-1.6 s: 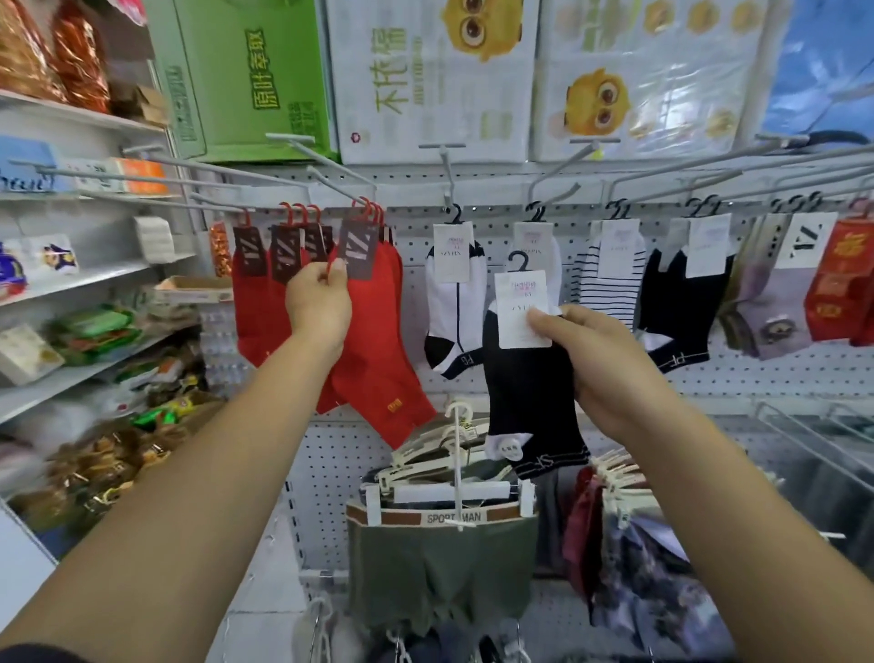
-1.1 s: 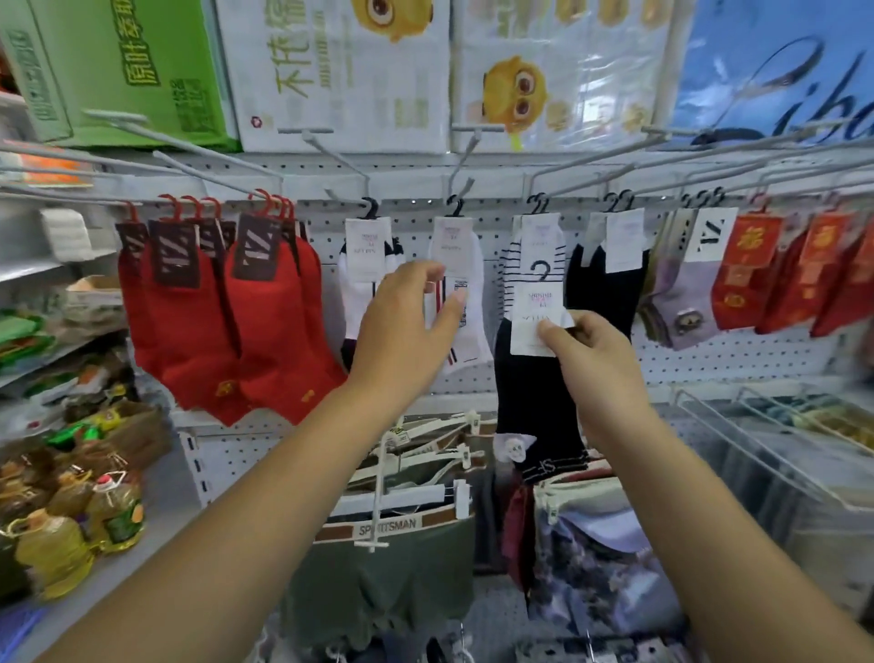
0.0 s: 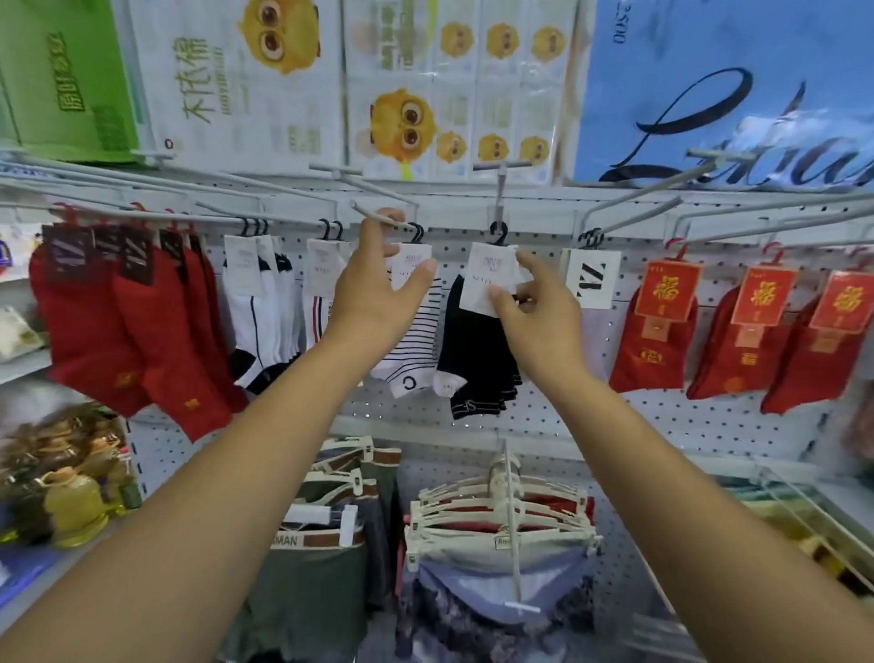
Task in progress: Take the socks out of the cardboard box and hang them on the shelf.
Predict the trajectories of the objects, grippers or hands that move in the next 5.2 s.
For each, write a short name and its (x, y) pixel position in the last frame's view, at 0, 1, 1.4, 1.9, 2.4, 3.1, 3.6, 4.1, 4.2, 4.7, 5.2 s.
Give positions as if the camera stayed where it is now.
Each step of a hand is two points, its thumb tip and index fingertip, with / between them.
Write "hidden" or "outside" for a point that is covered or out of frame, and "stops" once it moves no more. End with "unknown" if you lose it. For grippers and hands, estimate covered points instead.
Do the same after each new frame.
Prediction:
black ankle socks with white heel: (478, 335) (482, 361) stops
left hand: (430, 260)/(406, 223) outside outside unknown
right hand: (498, 284)/(518, 248) outside unknown

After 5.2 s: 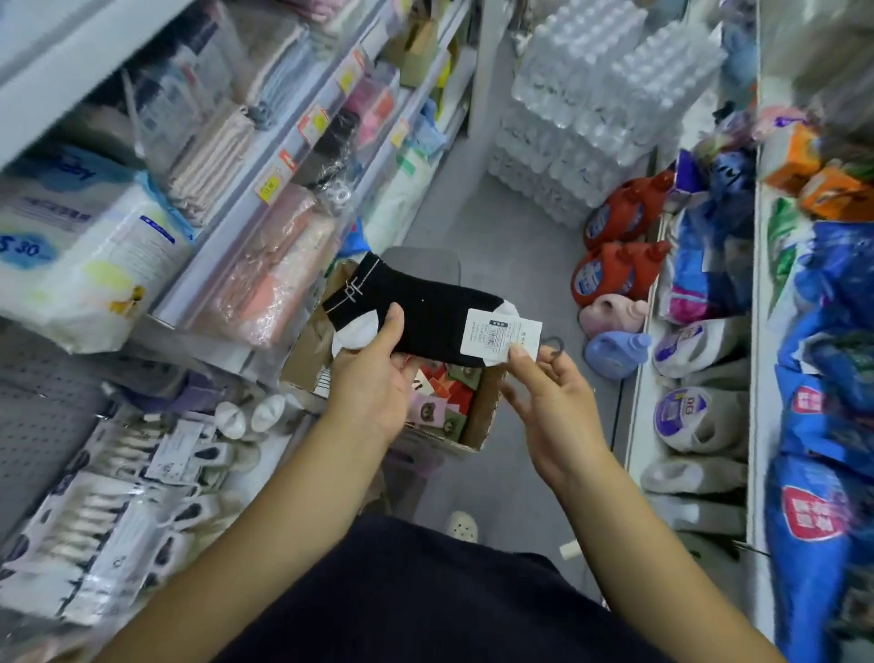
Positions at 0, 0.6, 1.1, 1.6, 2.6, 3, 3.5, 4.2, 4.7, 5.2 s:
black ankle socks with white heel: (426, 314) (340, 482) outside hidden hidden hidden hidden hidden hidden hidden
lavender bear socks: hidden (216, 534) outside outside hidden hidden hidden hidden hidden hidden
left hand: (405, 312)/(399, 308) (218, 540)/(217, 530) outside unknown
right hand: (515, 349)/(508, 340) (455, 459)/(449, 444) outside unknown

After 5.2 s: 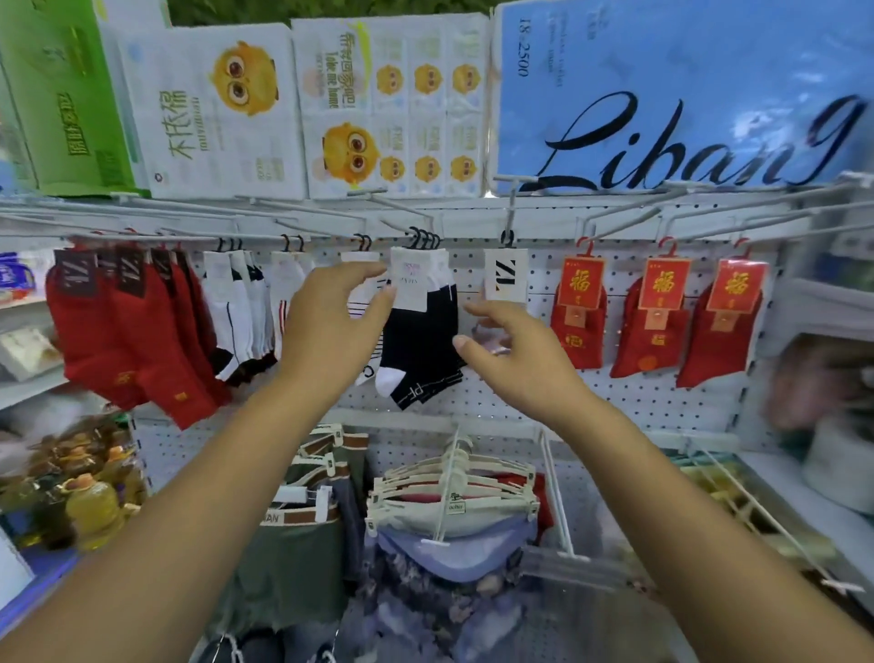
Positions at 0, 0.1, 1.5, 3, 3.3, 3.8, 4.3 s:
left hand: (388, 286)/(388, 265) (396, 327)/(392, 301) outside outside outside outside outside
right hand: (458, 336)/(464, 301) (471, 367)/(477, 328) unknown

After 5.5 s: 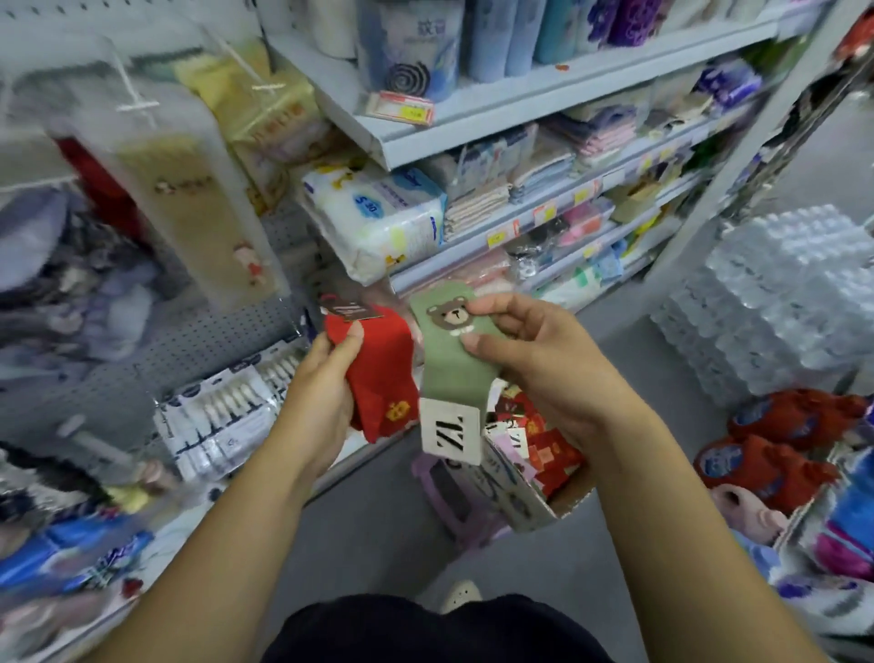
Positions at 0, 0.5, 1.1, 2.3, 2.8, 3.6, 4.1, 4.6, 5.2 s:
red socks with brown label and gold emblem: (378, 366) (174, 416) outside outside outside hidden hidden hidden hidden
green bear socks: (455, 362) (215, 428) outside outside outside outside stops
left hand: (358, 324)/(370, 316) (153, 413)/(158, 383) outside unknown
right hand: (467, 340)/(468, 312) (167, 401)/(184, 344) outside outside outside unknown

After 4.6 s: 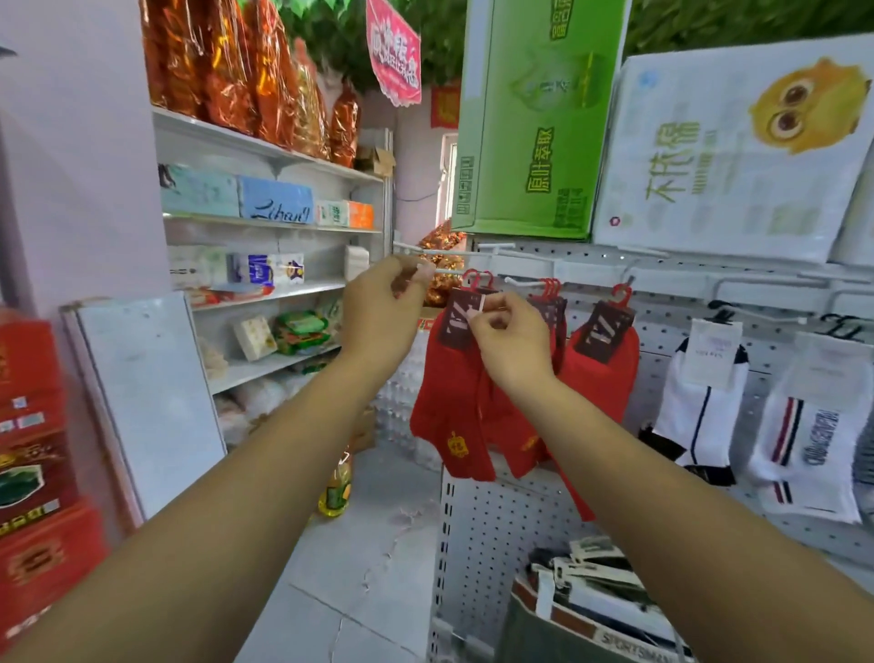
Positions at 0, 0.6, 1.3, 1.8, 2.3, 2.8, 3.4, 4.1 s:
red socks with brown label and gold emblem: (453, 383) (463, 372) (468, 366) (468, 366) hidden hidden hidden hidden
left hand: (427, 264)/(428, 275) (424, 271)/(430, 279) (433, 364)/(424, 334) outside unknown
right hand: (474, 313)/(482, 312) (479, 307)/(487, 311) (488, 376)/(507, 347) outside unknown

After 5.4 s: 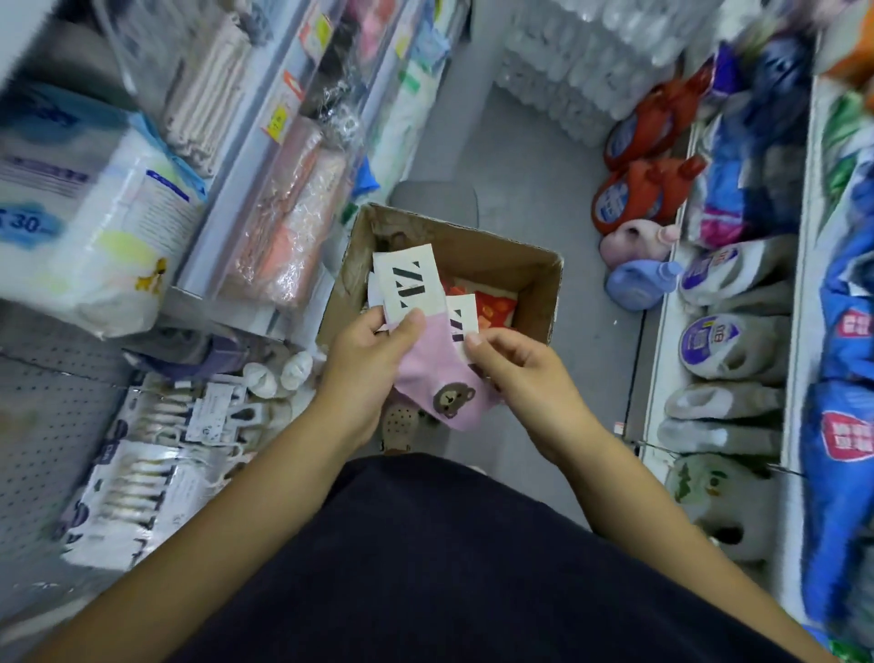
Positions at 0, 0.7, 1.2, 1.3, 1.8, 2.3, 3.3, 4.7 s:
pink bear socks: (434, 353) outside hidden hidden hidden hidden hidden hidden
green bear socks: (466, 335) (411, 557) outside hidden hidden hidden hidden hidden
left hand: (418, 316)/(425, 304) outside/(215, 625) unknown
right hand: (472, 332)/(457, 348) (411, 521)/(392, 541) unknown

